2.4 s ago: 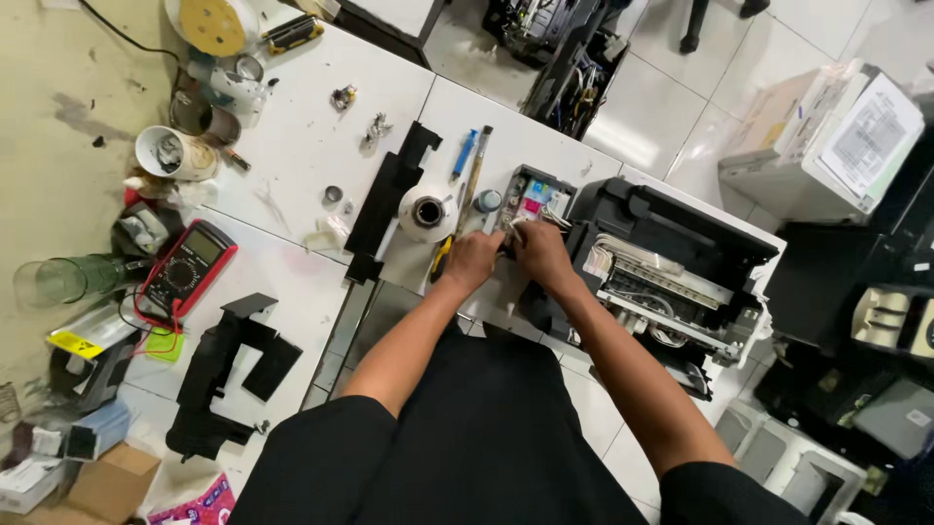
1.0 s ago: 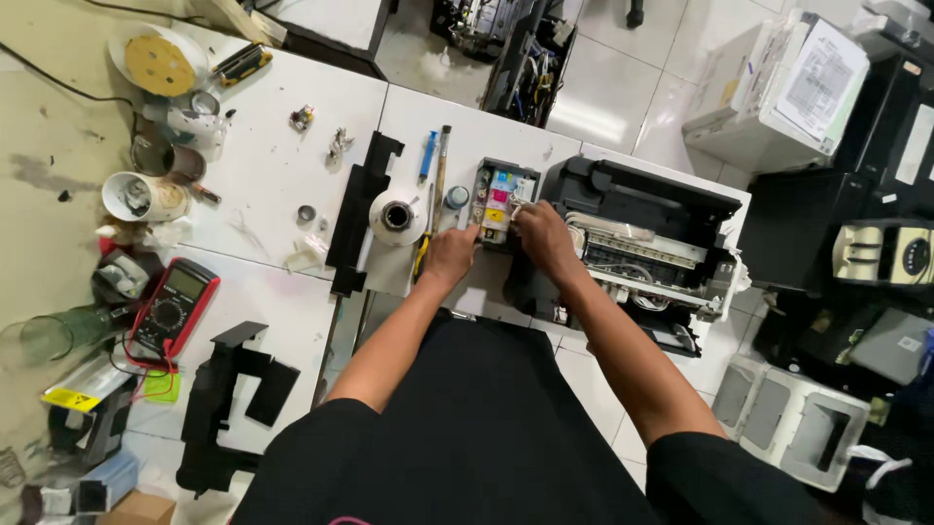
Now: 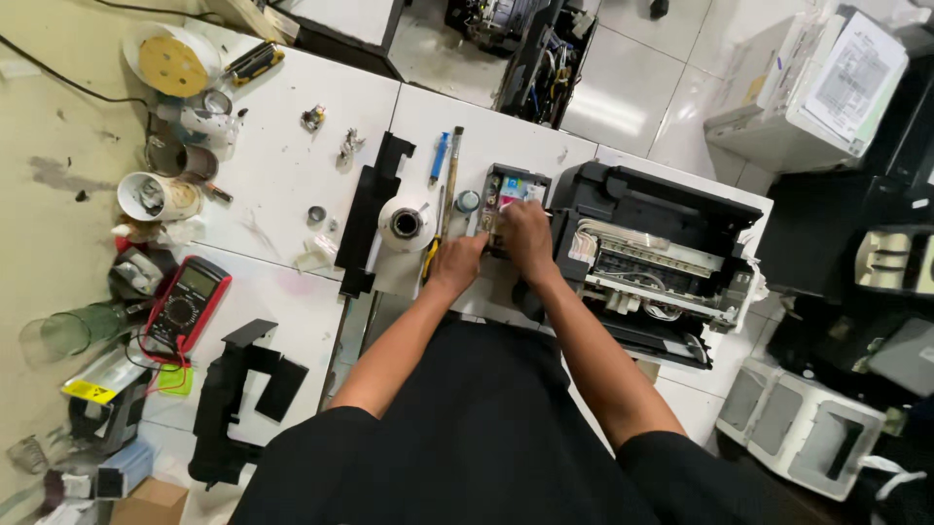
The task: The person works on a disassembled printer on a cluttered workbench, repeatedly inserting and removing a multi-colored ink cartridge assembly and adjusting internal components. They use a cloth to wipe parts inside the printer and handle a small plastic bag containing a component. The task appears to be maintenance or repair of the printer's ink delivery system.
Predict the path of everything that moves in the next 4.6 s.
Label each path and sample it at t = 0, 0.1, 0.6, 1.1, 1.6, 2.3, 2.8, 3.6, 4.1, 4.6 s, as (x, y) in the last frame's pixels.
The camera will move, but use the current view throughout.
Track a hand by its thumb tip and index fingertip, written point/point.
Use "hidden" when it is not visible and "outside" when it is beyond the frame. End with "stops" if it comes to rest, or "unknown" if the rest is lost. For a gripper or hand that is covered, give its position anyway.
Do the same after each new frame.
multi-colored ink tank assembly: (512, 207) (511, 203) (506, 205) (509, 203) (507, 203) (504, 199) (501, 202) (531, 181) (533, 180) (525, 181)
small ink-stained wiping cloth: (505, 209) (501, 212) (519, 176) (535, 156) (530, 183) (531, 176) (528, 177) (532, 207) (541, 209) (538, 189)
left hand: (472, 250)/(486, 245) (475, 247)/(482, 244) (499, 274)/(518, 225) (508, 259)/(516, 223) (513, 259)/(509, 216) (513, 231)/(474, 212) (515, 244)/(474, 210) (519, 236)/(495, 186) (520, 233)/(501, 182) (519, 231)/(492, 184)
right hand: (501, 220)/(503, 220) (502, 225)/(505, 225) (518, 173)/(516, 178) (538, 152)/(536, 151) (531, 186)/(528, 185) (532, 173)/(530, 169) (531, 174)/(529, 164) (540, 206)/(538, 200) (542, 212)/(544, 207) (542, 187)/(540, 181)

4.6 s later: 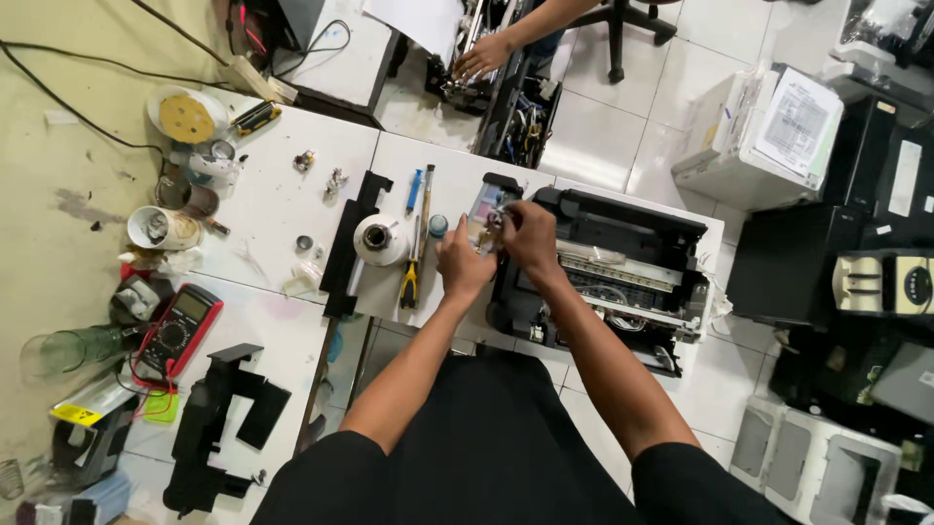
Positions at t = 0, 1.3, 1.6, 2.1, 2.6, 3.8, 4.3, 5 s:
multi-colored ink tank assembly: (490, 211) (478, 223) (474, 228) (475, 229) (467, 234) (471, 228) stops
small ink-stained wiping cloth: (501, 217) (484, 228) (483, 236) (463, 237) (477, 220) (468, 234) (471, 229) (466, 240)
left hand: (487, 255)/(462, 216) (486, 257)/(453, 230) (478, 265)/(449, 234) (460, 282)/(446, 239) (481, 277)/(443, 239) (469, 278)/(445, 232) (479, 277)/(447, 236) (484, 276)/(450, 235)
right hand: (504, 215)/(502, 210) (492, 226)/(492, 227) (483, 238)/(484, 242) (472, 239)/(476, 247) (476, 222)/(479, 222) (473, 237)/(474, 241) (473, 231)/(476, 238) (475, 250)/(474, 246)

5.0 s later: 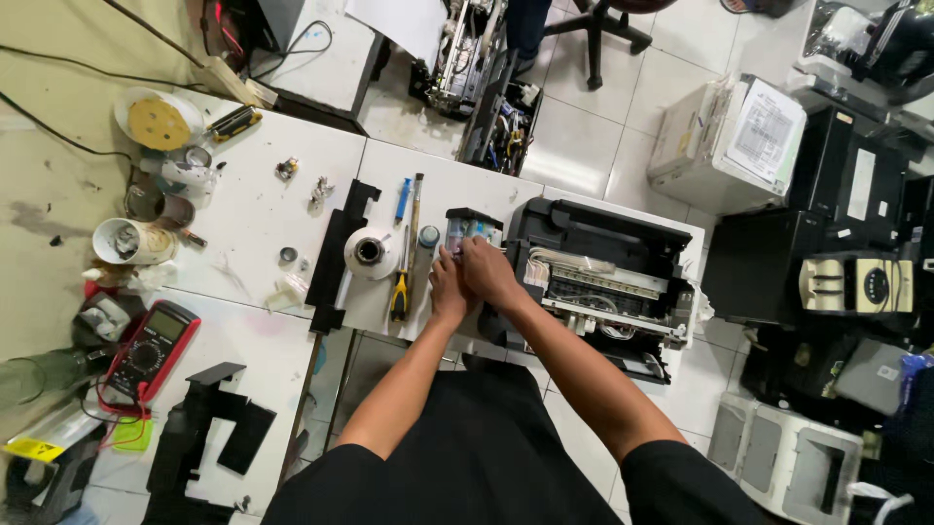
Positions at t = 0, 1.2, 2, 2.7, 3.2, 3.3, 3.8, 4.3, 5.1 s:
multi-colored ink tank assembly: (466, 236) (469, 234) (466, 234) (469, 228) (474, 234) (471, 235) (478, 236) (480, 243) (481, 250)
small ink-stained wiping cloth: (458, 249) (472, 244) (470, 230) (476, 232) (488, 244) (492, 233) (482, 205) (483, 239) (491, 214)
left hand: (476, 286)/(441, 244) (479, 283)/(451, 233) (478, 281)/(450, 233) (481, 283)/(452, 230) (476, 285)/(453, 235) (474, 285)/(453, 235) (477, 277)/(463, 229) (464, 286)/(462, 242) (482, 298)/(467, 249)
right hand: (468, 259)/(466, 256) (472, 247)/(472, 244) (472, 236)/(474, 237) (472, 235)/(474, 242) (487, 245)/(486, 242) (493, 235)/(491, 230) (488, 204)/(486, 200) (482, 244)/(485, 243) (492, 217)/(491, 215)

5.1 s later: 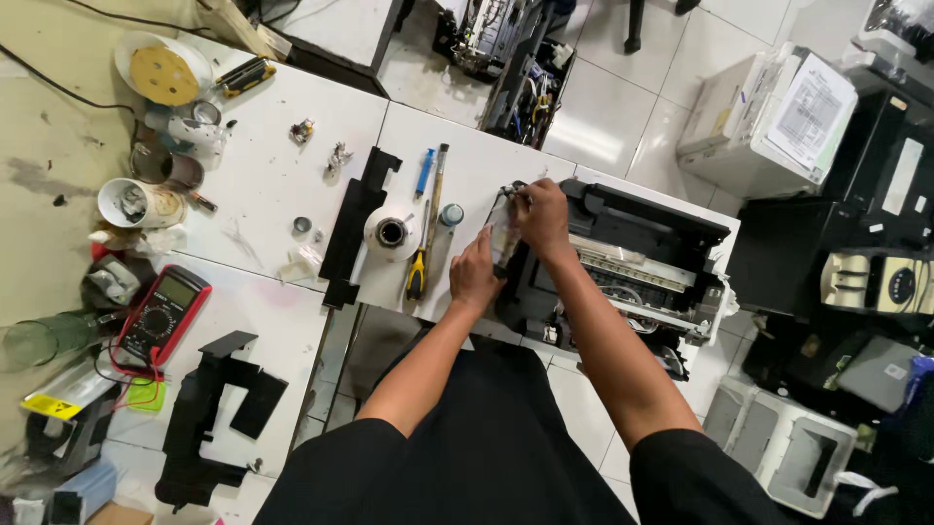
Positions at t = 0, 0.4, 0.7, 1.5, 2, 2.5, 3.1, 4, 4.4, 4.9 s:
small ink-stained wiping cloth: (518, 191) (511, 191) (487, 237) (532, 191) (528, 188) (538, 185) (493, 254) (502, 266) (516, 254) (488, 255)
left hand: (501, 279)/(488, 227) (498, 280)/(485, 227) (492, 281)/(482, 231) (498, 265)/(483, 227) (505, 265)/(482, 227) (497, 275)/(483, 225) (494, 262)/(484, 225) (509, 260)/(484, 219) (507, 264)/(485, 222) (488, 265)/(480, 228)
right hand: (519, 194)/(517, 193) (516, 197)/(515, 187) (489, 248)/(490, 241) (542, 194)/(531, 186) (529, 192)/(526, 187) (538, 188)/(535, 187) (499, 262)/(490, 262) (510, 271)/(508, 264) (519, 259)/(520, 255) (490, 261)/(490, 257)

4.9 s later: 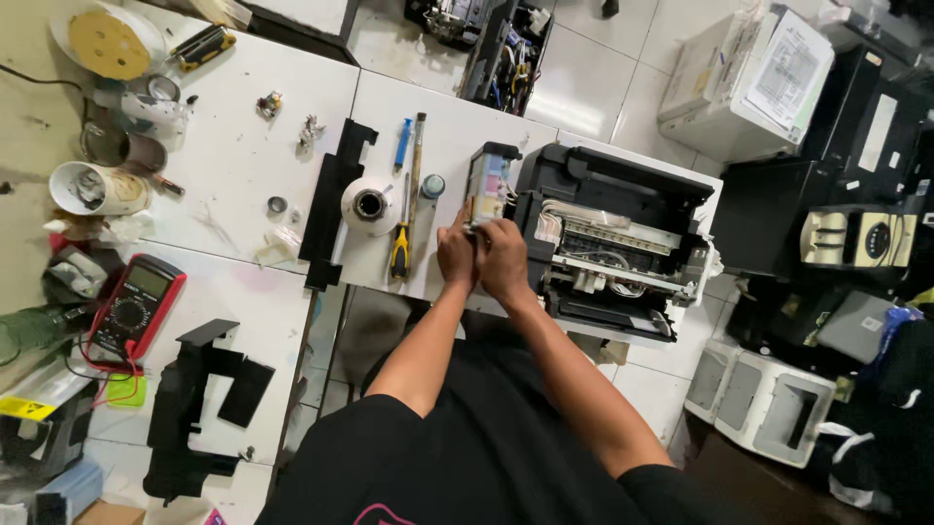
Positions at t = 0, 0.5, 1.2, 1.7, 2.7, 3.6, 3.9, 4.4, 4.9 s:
small ink-stained wiping cloth: (474, 227) (476, 233) (487, 245) (556, 249) (490, 174) (504, 167) (520, 161) (498, 168) (515, 168)
left hand: (475, 238)/(465, 200) (473, 240)/(466, 202) (475, 244)/(460, 200) (495, 230)/(460, 193) (493, 227)/(453, 195) (497, 227)/(457, 191) (495, 226)/(456, 193) (494, 234)/(457, 198) (490, 235)/(451, 206)
right hand: (477, 233)/(477, 229) (481, 240)/(480, 239) (489, 253)/(488, 256) (560, 261)/(558, 248) (486, 180)/(489, 168) (498, 173)/(504, 154) (512, 161)/(512, 149) (492, 174)/(493, 165) (506, 170)/(506, 158)

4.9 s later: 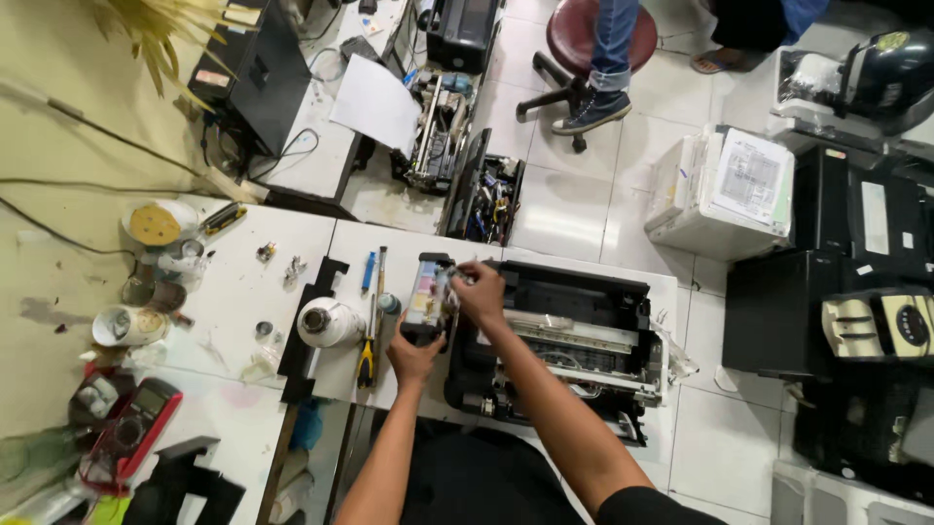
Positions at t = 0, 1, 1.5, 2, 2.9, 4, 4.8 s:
small ink-stained wiping cloth: (461, 274) hidden hidden (456, 256) (458, 276) (557, 272) (493, 270)
right hand: (453, 276)/(453, 267) (467, 264)/(466, 268) (457, 263)/(450, 259) (453, 259)/(448, 248) (456, 279)/(456, 275) (558, 278)/(566, 267) (491, 275)/(490, 268)

